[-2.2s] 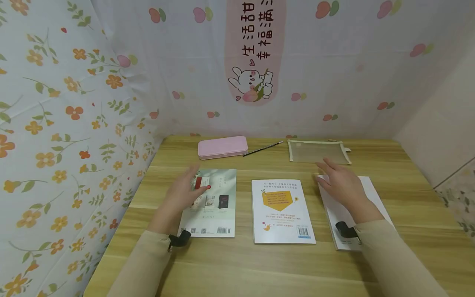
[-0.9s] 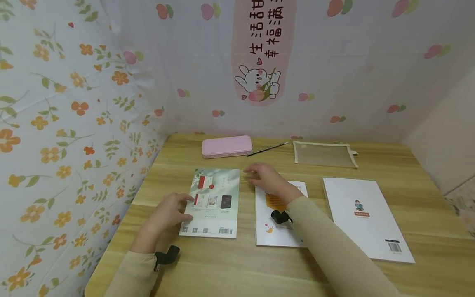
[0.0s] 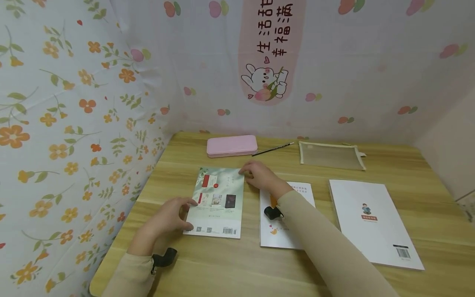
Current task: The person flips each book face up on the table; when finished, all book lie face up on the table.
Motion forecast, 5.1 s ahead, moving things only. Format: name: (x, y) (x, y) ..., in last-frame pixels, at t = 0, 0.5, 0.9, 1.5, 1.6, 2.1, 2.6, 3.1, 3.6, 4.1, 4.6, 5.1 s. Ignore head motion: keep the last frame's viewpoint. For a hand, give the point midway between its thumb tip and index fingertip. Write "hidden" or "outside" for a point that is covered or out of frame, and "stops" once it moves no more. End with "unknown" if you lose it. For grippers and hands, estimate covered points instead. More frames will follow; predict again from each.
white and pale green magazine with a dark cover picture: (218, 201) (220, 202) (218, 201) (212, 192) (213, 191) (209, 190) (206, 176) (203, 167) (205, 169) (210, 189) (213, 200) (212, 201)
left hand: (197, 219) (197, 219) (196, 224) (183, 219) (180, 217) (180, 218) (169, 195) (162, 185) (162, 184) (174, 199) (180, 217) (180, 220)
right hand: (245, 177) (245, 177) (245, 176) (246, 175) (247, 175) (245, 175) (246, 166) (247, 158) (247, 161) (245, 169) (241, 182) (242, 186)

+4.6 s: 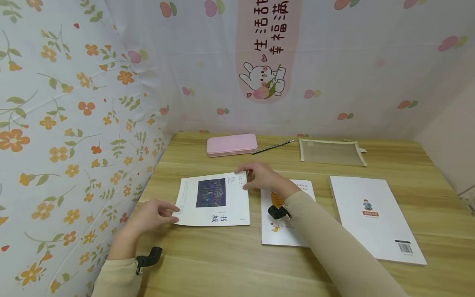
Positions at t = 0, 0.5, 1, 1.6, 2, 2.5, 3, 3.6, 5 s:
left hand: (180, 217) (181, 219) (184, 191) (187, 185) (185, 187) (182, 195) (184, 203) (183, 211) (224, 201)
right hand: (241, 181) (242, 185) (246, 196) (248, 215) (248, 213) (250, 206) (253, 194) (249, 182) (286, 177)

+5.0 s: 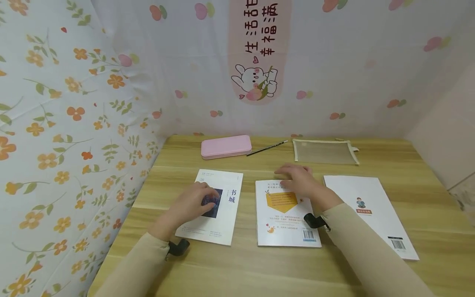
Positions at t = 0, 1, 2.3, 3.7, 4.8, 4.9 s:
white picture book with an orange bear: (286, 212) (286, 212) (286, 213) (287, 192) (284, 181) (283, 180)
left hand: (218, 203) (265, 223) (264, 233) (252, 216) (247, 203) (246, 201)
right hand: (281, 178) (307, 185) (308, 188) (320, 173) (323, 164) (323, 164)

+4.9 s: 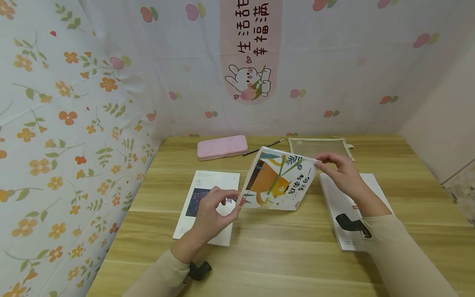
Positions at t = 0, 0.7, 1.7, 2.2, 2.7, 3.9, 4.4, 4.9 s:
white picture book with an orange bear: (279, 179) (282, 194) (280, 206) stops
left hand: (242, 201) (250, 215) (253, 229) (247, 200) (248, 193) (247, 207) (250, 221) (255, 228)
right hand: (318, 162) (312, 172) (302, 191) (307, 205) (311, 218) (316, 205) (313, 194) (307, 187)

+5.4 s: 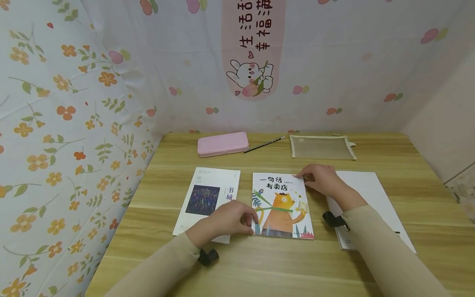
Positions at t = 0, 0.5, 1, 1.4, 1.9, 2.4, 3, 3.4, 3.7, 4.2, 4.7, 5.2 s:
large book with a red floral cover and white back: (364, 210) (364, 210) (364, 210) (364, 210) (364, 210) (365, 210) (365, 211) (365, 213) (364, 212) (363, 210) (368, 205) (371, 189)
left hand: (258, 230) (259, 229) (280, 219) (314, 215) (333, 229) (342, 238) (343, 242) (337, 244) (337, 244) (336, 239) (338, 230) (335, 213)
right hand: (303, 181) (311, 185) (343, 186) (371, 185) (381, 184) (382, 185) (382, 186) (387, 188) (388, 187) (390, 184) (396, 181) (403, 169)

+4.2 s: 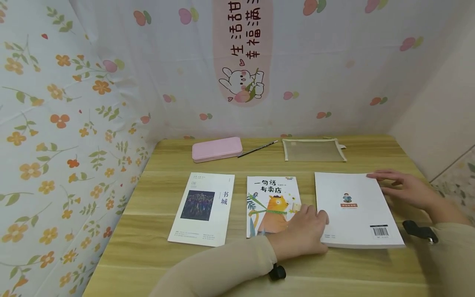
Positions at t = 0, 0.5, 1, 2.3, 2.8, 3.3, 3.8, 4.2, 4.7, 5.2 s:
large book with a red floral cover and white back: (354, 210) (358, 204) (360, 189) (352, 190) (351, 198) (354, 207) stops
left hand: (329, 238) (330, 229) (327, 213) (328, 207) (326, 216) (331, 227) (334, 232) (329, 239) (322, 224) (310, 193)
right hand: (378, 184) (384, 181) (390, 169) (386, 168) (380, 177) (375, 182) (372, 184) (367, 185) (371, 192) (386, 210)

